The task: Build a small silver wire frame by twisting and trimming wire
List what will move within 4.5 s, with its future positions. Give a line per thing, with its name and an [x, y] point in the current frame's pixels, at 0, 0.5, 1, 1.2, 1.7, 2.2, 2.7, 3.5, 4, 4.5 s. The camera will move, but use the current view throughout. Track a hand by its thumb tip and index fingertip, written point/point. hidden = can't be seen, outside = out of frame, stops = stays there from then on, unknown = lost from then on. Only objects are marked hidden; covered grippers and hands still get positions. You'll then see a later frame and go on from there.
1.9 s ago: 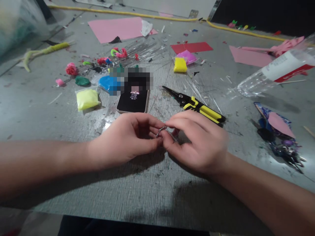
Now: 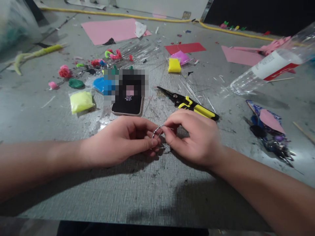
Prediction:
left hand: [162, 142]/[165, 143] [161, 141]/[164, 142] [161, 139]/[159, 140] [163, 135]/[158, 143] [162, 135]/[159, 150] [162, 135]/[158, 147] [162, 134]/[160, 144] [162, 139]/[160, 151] [164, 138]/[162, 151] [163, 137]/[162, 151]
right hand: [165, 128]/[166, 133] [163, 129]/[162, 130] [164, 125]/[161, 131] [163, 126]/[161, 130] [162, 127]/[160, 130] [162, 126]/[161, 131] [164, 125]/[162, 128] [163, 129]/[163, 135] [163, 125]/[164, 135] [162, 124]/[167, 137]

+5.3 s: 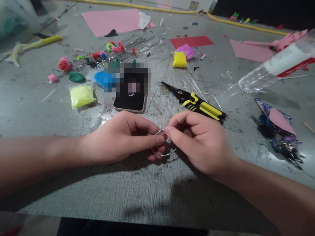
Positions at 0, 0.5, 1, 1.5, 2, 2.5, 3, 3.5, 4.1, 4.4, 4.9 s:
silver wire ring frame: [165, 143] [163, 139] [164, 144] [166, 147] [167, 150] [167, 152] [160, 139] [162, 143] stops
left hand: [168, 140]/[166, 153] [167, 136]/[164, 144] [167, 141]/[167, 147] [166, 143]/[167, 150] [164, 147]/[167, 152] [163, 151]/[165, 156] [163, 143]/[162, 149] [162, 145]/[162, 149] [164, 136]/[168, 146] [164, 138]/[168, 149] [164, 140]/[164, 150]
right hand: [164, 129]/[169, 134] [164, 125]/[166, 131] [162, 130]/[170, 138] [166, 134]/[172, 144] [164, 137]/[171, 143] [165, 142]/[170, 143] [171, 145]/[163, 146] [168, 144]/[161, 150] [170, 135]/[161, 139] [166, 132]/[166, 135] [158, 137]/[164, 133]

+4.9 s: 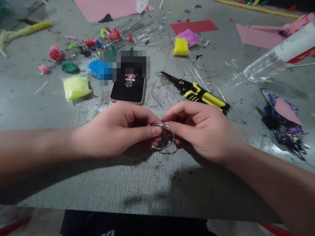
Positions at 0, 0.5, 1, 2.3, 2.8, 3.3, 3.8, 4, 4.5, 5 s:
silver wire ring frame: [161, 136] [162, 134] [158, 131] [161, 119] [162, 119] [163, 120] [165, 121] [168, 120] [166, 121] [170, 120]
left hand: [164, 132]/[164, 143] [163, 130]/[164, 138] [160, 127]/[155, 134] [161, 125]/[161, 132] [163, 127]/[159, 134] [165, 127]/[160, 132] [157, 131]/[171, 132] [155, 131]/[168, 129] [158, 125]/[166, 122] [158, 129]/[171, 127]
right hand: [157, 129]/[164, 125] [165, 123]/[168, 122] [164, 131]/[166, 122] [166, 123]/[167, 125] [169, 123]/[165, 127] [168, 121]/[168, 131] [168, 124]/[167, 128] [170, 124]/[167, 131] [165, 125]/[166, 128] [167, 127]/[164, 131]

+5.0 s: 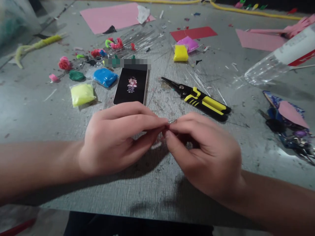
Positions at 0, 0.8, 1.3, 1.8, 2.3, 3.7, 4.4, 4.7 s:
silver wire ring frame: [170, 124] [172, 130] [162, 119] [163, 126] [166, 129] [159, 130] [160, 133] [161, 133]
left hand: [158, 133]/[170, 131] [158, 136]/[172, 134] [163, 125]/[163, 124] [167, 132]/[165, 131] [167, 134]/[165, 134] [161, 133]/[162, 130] stops
right hand: [167, 131]/[164, 135] [170, 135]/[186, 153] [167, 124]/[169, 119] [166, 135]/[163, 135] [172, 131]/[165, 136] [175, 127]/[158, 119] [169, 128]/[158, 129] [170, 128]/[158, 128]

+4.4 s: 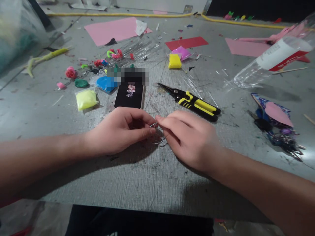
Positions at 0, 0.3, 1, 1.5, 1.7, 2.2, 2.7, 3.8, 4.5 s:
silver wire ring frame: [156, 132] [156, 132] [157, 133] [157, 132] [156, 132] [157, 133] [157, 135] [158, 129] [158, 127]
left hand: [156, 132]/[157, 132] [156, 132]/[158, 132] [157, 131]/[158, 134] [156, 131]/[158, 132] [157, 130]/[159, 133] [156, 130]/[159, 131] [157, 133]/[159, 134] [156, 129]/[155, 125] [157, 125]/[157, 121]
right hand: [163, 127]/[154, 129] [163, 128]/[154, 128] [159, 124]/[152, 122] [158, 123]/[152, 122] [158, 124]/[154, 121] [158, 122]/[156, 121] [156, 132]/[157, 125] [149, 135]/[157, 129] [151, 124]/[155, 124]

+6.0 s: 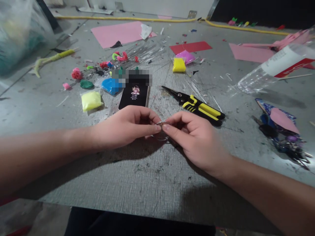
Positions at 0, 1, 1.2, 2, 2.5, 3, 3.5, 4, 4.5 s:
silver wire ring frame: [161, 128] [159, 131] [160, 132] [161, 132] [160, 134] [159, 137] [158, 135] [158, 138] [156, 137]
left hand: [164, 130]/[162, 132] [161, 133]/[158, 126] [160, 130]/[156, 125] [162, 130]/[163, 131] [159, 130]/[161, 133] [162, 133]/[163, 138] [164, 132]/[167, 134] [161, 134]/[164, 139] [161, 133]/[163, 138]
right hand: [157, 129]/[163, 128] [156, 129]/[163, 129] [159, 126]/[165, 129] [158, 127]/[166, 131] [159, 129]/[164, 126] [165, 131]/[161, 125] [170, 126]/[166, 136] [166, 125]/[168, 134] [163, 126]/[168, 132]

